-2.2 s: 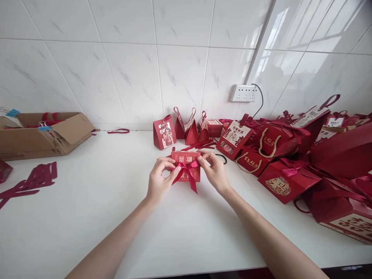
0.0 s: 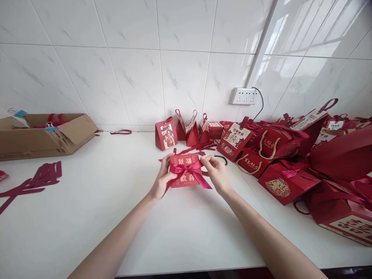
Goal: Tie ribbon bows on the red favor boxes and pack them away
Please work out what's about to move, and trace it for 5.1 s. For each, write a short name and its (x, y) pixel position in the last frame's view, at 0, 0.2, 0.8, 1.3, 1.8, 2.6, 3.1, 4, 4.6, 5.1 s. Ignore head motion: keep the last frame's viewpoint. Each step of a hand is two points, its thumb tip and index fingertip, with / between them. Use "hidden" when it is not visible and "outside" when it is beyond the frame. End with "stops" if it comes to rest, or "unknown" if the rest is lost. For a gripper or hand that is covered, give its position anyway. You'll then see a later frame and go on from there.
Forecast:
red favor box with gold characters and ribbon bow: (185, 170) (187, 171) (185, 171) (185, 167) (184, 169) (182, 168) (184, 169) (186, 172) (180, 168) (177, 168)
left hand: (177, 172)/(175, 155) (183, 178)/(176, 155) (184, 176)/(175, 155) (191, 180)/(173, 154) (187, 173)/(175, 157) (182, 168)/(172, 157) (180, 176)/(174, 157) (186, 180)/(175, 157) (182, 168)/(171, 156) (181, 167)/(167, 155)
right hand: (201, 155)/(203, 165) (202, 155)/(204, 165) (201, 157)/(203, 163) (184, 178)/(192, 153) (183, 182)/(193, 151) (184, 180)/(193, 151) (185, 177)/(194, 152) (188, 177)/(195, 153) (192, 176)/(194, 154) (189, 182)/(194, 181)

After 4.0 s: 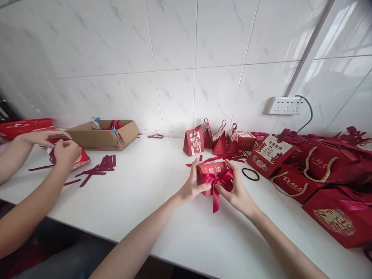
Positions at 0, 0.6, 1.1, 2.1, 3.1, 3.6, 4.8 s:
red favor box with gold characters and ribbon bow: (214, 177) (210, 172) (206, 172) (203, 171) (211, 173) stops
left hand: (214, 185)/(203, 162) (210, 173)/(199, 160) (209, 172)/(196, 159) (206, 168)/(195, 161) (202, 169)/(200, 173) (197, 165)/(200, 170) (196, 163)/(197, 168)
right hand: (216, 183)/(224, 160) (220, 181)/(223, 161) (216, 188)/(221, 187) (218, 183)/(227, 192) (228, 169)/(227, 175) (229, 169)/(228, 178) (229, 167)/(230, 179)

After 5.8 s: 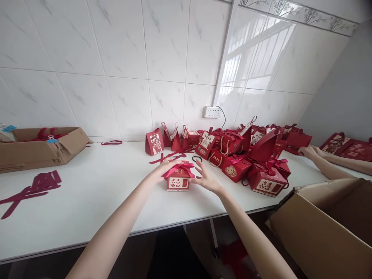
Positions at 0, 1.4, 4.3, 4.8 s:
left hand: (182, 159)/(177, 160) (327, 222)/(333, 210) unknown

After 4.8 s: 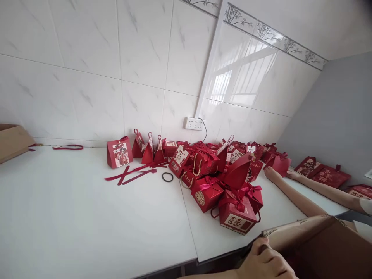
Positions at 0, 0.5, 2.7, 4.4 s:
red favor box with gold emblem, bow and cord handles: (253, 198) (253, 198) (253, 198) (166, 210)
left hand: outside (251, 270)/(259, 259) (219, 231)/(227, 235) unknown

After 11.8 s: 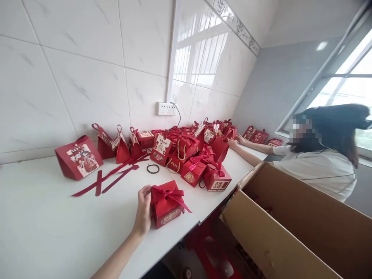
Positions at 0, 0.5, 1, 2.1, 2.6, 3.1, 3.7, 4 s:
left hand: (149, 192)/(150, 187) (149, 193)/(148, 186) (154, 196)/(153, 188) (153, 203)/(154, 203) (160, 229)/(169, 231) (155, 194)/(153, 188) (158, 191)/(152, 193) (157, 194)/(151, 204)

